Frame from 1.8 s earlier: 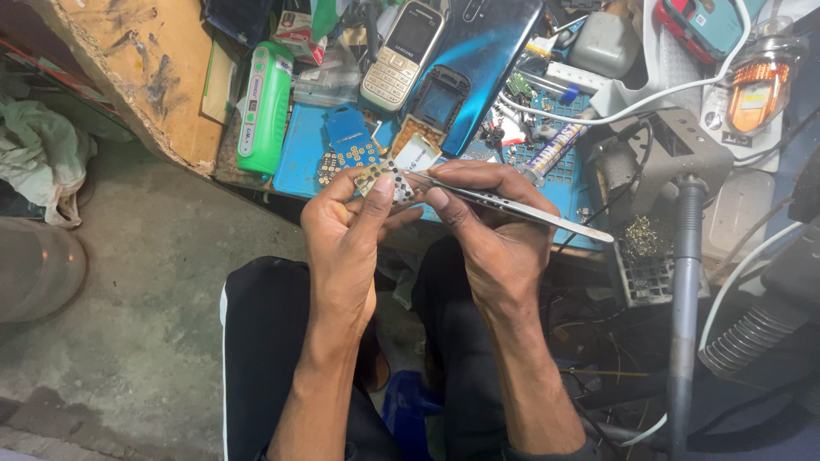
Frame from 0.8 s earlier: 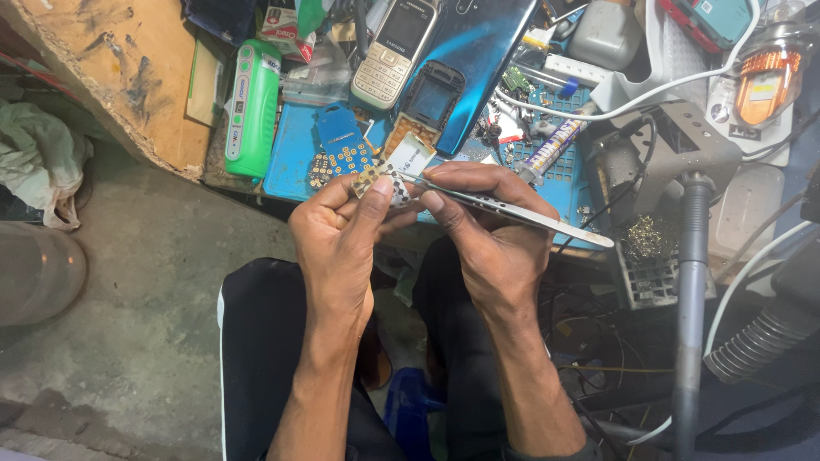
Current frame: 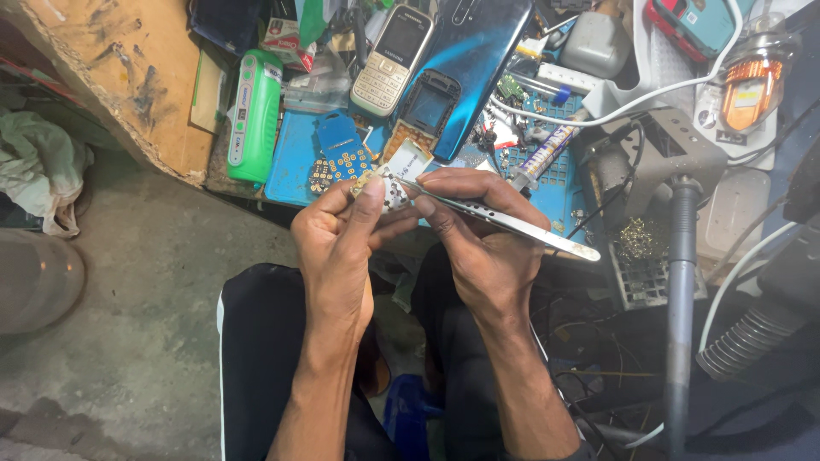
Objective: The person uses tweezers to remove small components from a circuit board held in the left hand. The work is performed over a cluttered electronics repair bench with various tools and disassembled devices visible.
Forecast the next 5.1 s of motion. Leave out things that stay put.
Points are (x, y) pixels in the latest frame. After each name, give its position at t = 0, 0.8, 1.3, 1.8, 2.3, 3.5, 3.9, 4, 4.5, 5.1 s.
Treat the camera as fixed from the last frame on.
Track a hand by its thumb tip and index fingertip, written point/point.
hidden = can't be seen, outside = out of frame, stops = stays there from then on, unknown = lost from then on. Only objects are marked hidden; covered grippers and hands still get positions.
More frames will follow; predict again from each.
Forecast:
long metal tweezers: (500, 219) (488, 199) (500, 202) (505, 214) (509, 217) (511, 205) (511, 203) (512, 201) (512, 194) (514, 185)
small white keypad sheet with metal dome contacts: (379, 188) (358, 184) (377, 189) (380, 192) (384, 192) (383, 191) (387, 190) (388, 191) (391, 190) (409, 180)
left hand: (375, 183)/(394, 181) (360, 173)/(373, 169) (370, 178)/(388, 179) (377, 180)/(395, 185) (378, 182)/(394, 179) (381, 181)/(393, 176) (383, 183)/(394, 174) (382, 182)/(391, 173) (374, 171)/(395, 173) (387, 167)/(395, 159)
right hand: (422, 198)/(431, 181) (418, 195)/(426, 177) (429, 193)/(440, 179) (425, 197)/(434, 180) (426, 197)/(436, 179) (433, 193)/(447, 177) (437, 190)/(448, 177) (437, 192)/(448, 178) (443, 185)/(453, 172) (452, 171)/(450, 162)

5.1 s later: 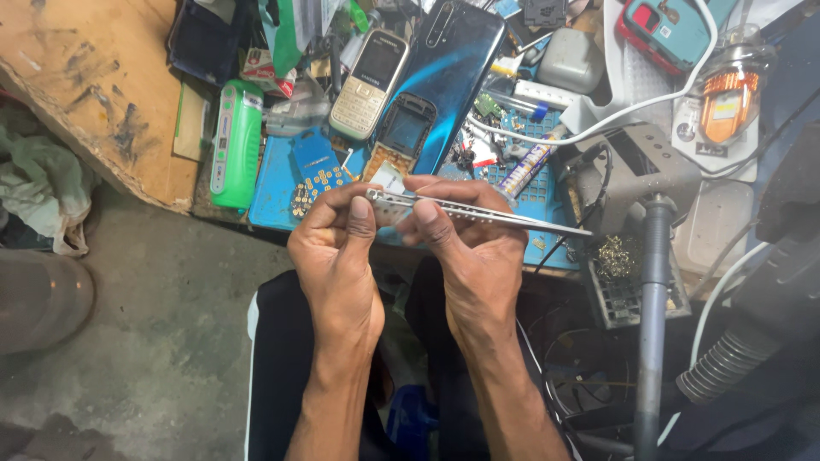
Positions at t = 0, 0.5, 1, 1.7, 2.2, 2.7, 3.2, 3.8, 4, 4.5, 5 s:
long metal tweezers: (483, 214) (481, 211) (483, 212) (486, 221) (499, 220) (493, 214) (493, 218) (490, 217) (489, 217) (489, 217) (495, 220)
small white keypad sheet with metal dome contacts: (387, 209) (388, 206) (391, 205) (378, 202) (397, 201) (395, 202) (393, 200) (394, 197) (394, 197) (399, 192) (404, 191)
left hand: (365, 198)/(374, 189) (364, 197)/(366, 184) (373, 199)/(378, 190) (356, 197)/(363, 192) (371, 193)/(382, 186) (380, 195)/(388, 189) (376, 197)/(385, 188) (379, 197)/(387, 190) (380, 198)/(389, 191) (380, 200)/(389, 192) (387, 202)/(392, 190)
right hand: (422, 204)/(423, 193) (419, 203)/(418, 192) (421, 206)/(422, 195) (412, 211)/(414, 199) (428, 202)/(432, 193) (432, 202)/(441, 188) (428, 203)/(435, 193) stops

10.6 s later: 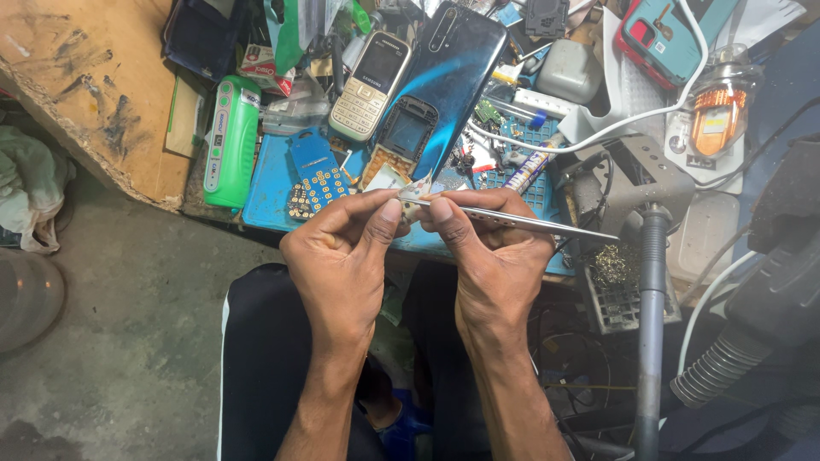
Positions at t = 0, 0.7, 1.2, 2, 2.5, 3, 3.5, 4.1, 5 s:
long metal tweezers: (510, 218) (508, 212) (521, 212) (520, 215) (508, 218) (508, 218) (510, 220) (510, 216) (531, 212)
small white keypad sheet with metal dome contacts: (411, 201) (408, 203) (396, 209) (402, 227) (403, 228) (404, 228) (406, 228) (404, 226) (392, 222)
left hand: (398, 204)/(395, 190) (393, 199)/(395, 188) (382, 202)/(380, 198) (384, 210)/(392, 209) (387, 210)/(395, 211) (389, 209)/(397, 209) (388, 209)/(398, 212) (388, 208)/(396, 208) (374, 205)/(380, 202)
right hand: (438, 206)/(448, 196) (443, 200)/(449, 194) (440, 202)/(453, 193) (435, 207)/(444, 199) (429, 214)/(433, 206) (429, 213)/(435, 205) (428, 213)/(435, 204) (430, 214)/(436, 205) (442, 204)/(454, 198)

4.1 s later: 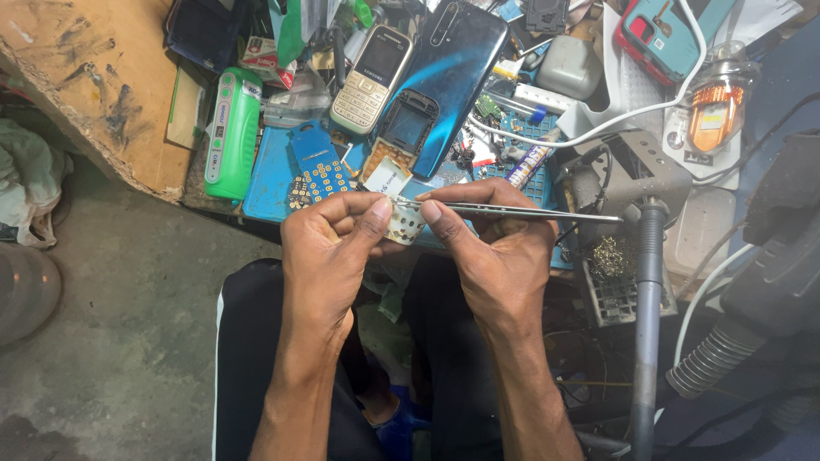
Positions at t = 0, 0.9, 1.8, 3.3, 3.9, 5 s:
long metal tweezers: (509, 210) (529, 205) (478, 215) (499, 216) (493, 218) (492, 220)
small white keypad sheet with metal dome contacts: (404, 220) (392, 216) (359, 208) (387, 196) (395, 199) (387, 194)
left hand: (387, 202)/(395, 202) (374, 198)/(380, 197) (337, 191)/(345, 191) (377, 198)/(375, 178) (385, 195)/(395, 182) (382, 189)/(390, 183)
right hand: (429, 207)/(435, 199) (442, 197)/(453, 191) (412, 223)/(429, 210) (437, 204)/(458, 187) (433, 206)/(454, 195) (432, 207)/(449, 193)

